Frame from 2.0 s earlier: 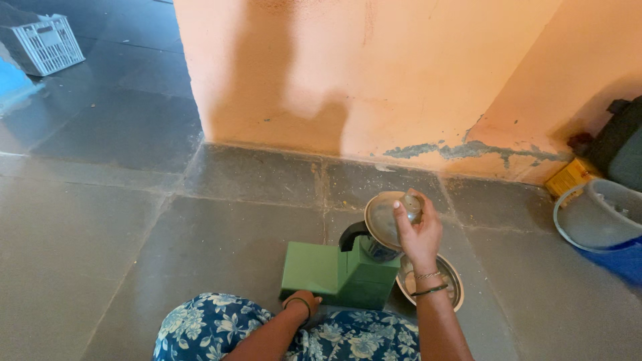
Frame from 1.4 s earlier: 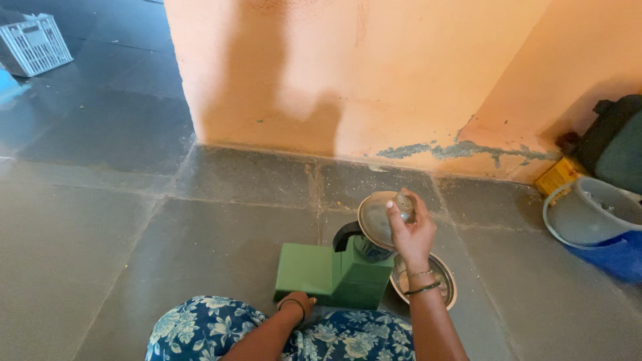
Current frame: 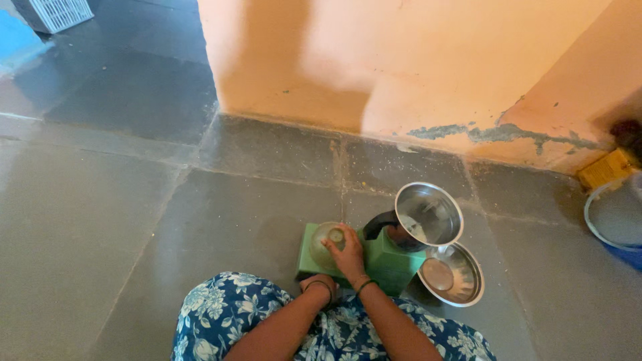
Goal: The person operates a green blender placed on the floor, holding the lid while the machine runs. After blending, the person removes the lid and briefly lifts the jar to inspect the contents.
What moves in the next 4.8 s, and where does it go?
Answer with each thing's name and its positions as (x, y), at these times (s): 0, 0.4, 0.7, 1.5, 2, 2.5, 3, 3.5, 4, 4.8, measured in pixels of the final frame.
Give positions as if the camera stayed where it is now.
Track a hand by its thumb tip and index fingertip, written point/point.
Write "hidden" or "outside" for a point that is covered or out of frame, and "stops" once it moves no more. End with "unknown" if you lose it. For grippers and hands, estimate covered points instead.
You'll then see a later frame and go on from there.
steel blender jar with black handle: (423, 219) (423, 219) (419, 216) (444, 230) (454, 242) (462, 247) (437, 223) (426, 212) (425, 214) (423, 221)
left hand: (338, 286)/(328, 287) (337, 284)/(326, 288) (335, 283)/(322, 287) (331, 281)/(317, 290) (331, 282)/(315, 290) (331, 281)/(316, 291) (335, 281)/(321, 289) stops
right hand: (323, 238)/(335, 225) (351, 262)/(376, 251) (406, 243)/(432, 240) (484, 258)/(469, 251) (492, 270)/(467, 258) (499, 275)/(465, 257) (462, 239)/(461, 243) (441, 233)/(453, 218) (423, 232)/(447, 236) (417, 255)/(436, 234)

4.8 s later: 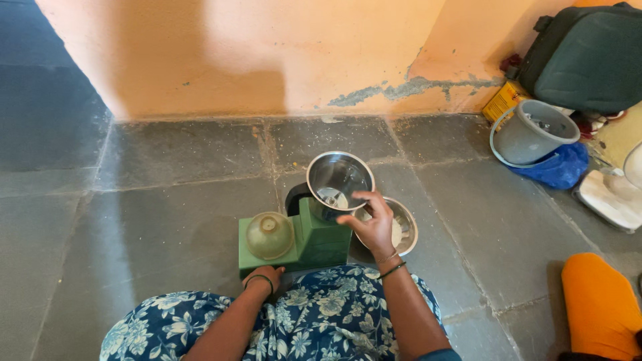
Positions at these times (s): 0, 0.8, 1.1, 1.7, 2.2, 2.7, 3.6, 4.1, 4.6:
translucent domed blender lid: (270, 235) (270, 235) (270, 235) (270, 235) (270, 235) (270, 235) (270, 235) (262, 237) (281, 163)
wide steel bowl: (389, 227) (405, 193) (416, 131) (358, 136) (381, 153) (395, 222) (387, 232) stops
right hand: (339, 222)/(353, 198) (409, 213)/(414, 203) (431, 167)/(447, 148) (393, 164)/(408, 142) (414, 179)/(437, 166) (403, 230)/(417, 230) (407, 208)/(437, 209) (259, 234)/(254, 222) (301, 174)/(306, 158)

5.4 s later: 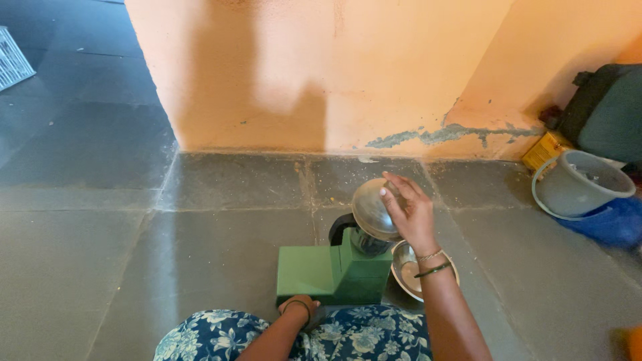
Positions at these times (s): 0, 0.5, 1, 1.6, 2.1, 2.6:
left hand: (319, 302)/(305, 309) (317, 302)/(303, 308) (317, 307)/(307, 307) (318, 298)/(316, 312) (318, 296)/(315, 317) (318, 295)/(310, 305)
right hand: (382, 192)/(385, 173) (384, 195)/(387, 181) (390, 197)/(393, 183) stops

